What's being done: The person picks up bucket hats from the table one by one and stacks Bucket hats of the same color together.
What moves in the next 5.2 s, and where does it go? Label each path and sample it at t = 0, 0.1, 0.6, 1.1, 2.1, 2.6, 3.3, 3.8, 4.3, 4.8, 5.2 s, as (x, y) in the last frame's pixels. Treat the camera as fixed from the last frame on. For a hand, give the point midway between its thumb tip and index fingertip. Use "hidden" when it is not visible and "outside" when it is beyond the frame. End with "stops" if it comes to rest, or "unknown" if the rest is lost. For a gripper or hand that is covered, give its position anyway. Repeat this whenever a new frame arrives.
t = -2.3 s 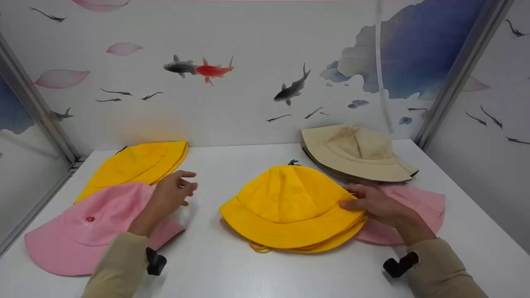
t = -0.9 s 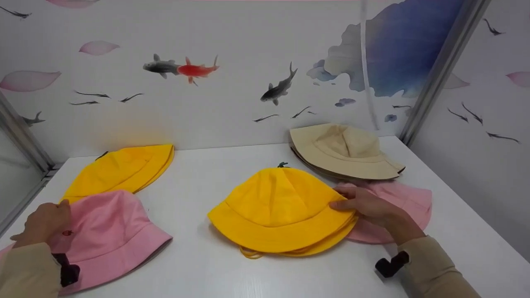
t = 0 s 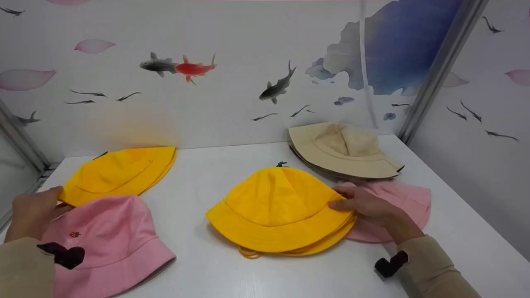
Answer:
yellow bucket hat with green sprout: (121, 174) (122, 174) (116, 160) (123, 152) (178, 134) (249, 145) (301, 179) (285, 202) (285, 207) (283, 208) (280, 207)
stack of yellow bucket hats: (280, 210) (280, 210) (280, 210) (279, 210) (281, 210) (279, 213) (284, 229) (284, 246) (297, 252) stops
left hand: (64, 194) (67, 194) (73, 172) (84, 145) (142, 124) (209, 139) (255, 172) (230, 197) (235, 205) (229, 212) (230, 212)
right hand: (329, 198) (328, 199) (329, 199) (328, 199) (327, 199) (337, 183) (342, 184) (339, 184) (335, 188) (330, 202) (328, 200)

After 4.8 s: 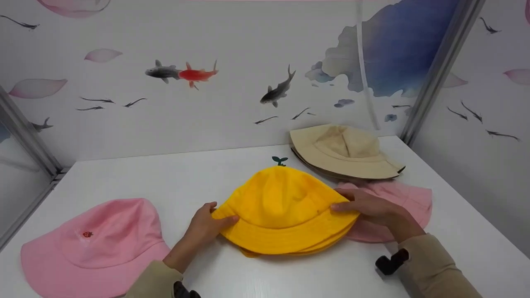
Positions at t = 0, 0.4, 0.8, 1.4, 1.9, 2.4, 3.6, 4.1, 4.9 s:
yellow bucket hat with green sprout: (283, 209) (279, 208) (274, 211) (252, 198) (237, 174) (237, 163) (240, 156) stops
stack of yellow bucket hats: (298, 252) (295, 253) (289, 256) (268, 242) (250, 217) (248, 201) (247, 189) (247, 189) (252, 190)
left hand: (230, 212) (231, 212) (228, 213) (203, 202) (187, 190) (121, 210) (65, 265) (65, 266) (68, 251)
right hand: (330, 202) (328, 200) (325, 200) (305, 190) (286, 169) (282, 159) (293, 159) stops

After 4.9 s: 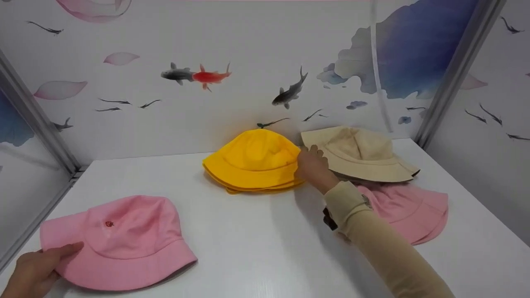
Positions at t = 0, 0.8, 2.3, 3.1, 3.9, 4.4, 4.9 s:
pink bucket hat with red emblem: (124, 241) (171, 233) (250, 239) (252, 241) (252, 245) (255, 267) (256, 273)
stack of plain pink bucket hats: (401, 211) (401, 211) (389, 215) (386, 219) (322, 177) (246, 197) (253, 233)
left hand: (86, 246) (138, 224) (212, 229) (208, 231) (206, 232) (210, 227) unknown
right hand: (304, 164) (336, 169) (418, 200) (416, 206) (357, 173) (296, 189) (292, 220)

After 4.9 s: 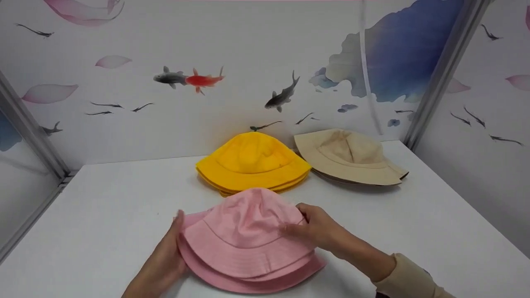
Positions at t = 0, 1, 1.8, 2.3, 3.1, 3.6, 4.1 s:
pink bucket hat with red emblem: (250, 273) (253, 287) (199, 272) (162, 237) (146, 221) (144, 218) (147, 216)
stack of plain pink bucket hats: (248, 233) (248, 235) (197, 225) (158, 203) (142, 190) (144, 187) (147, 184)
right hand: (286, 222) (294, 243) (249, 222) (220, 195) (197, 191) (202, 190) (204, 192)

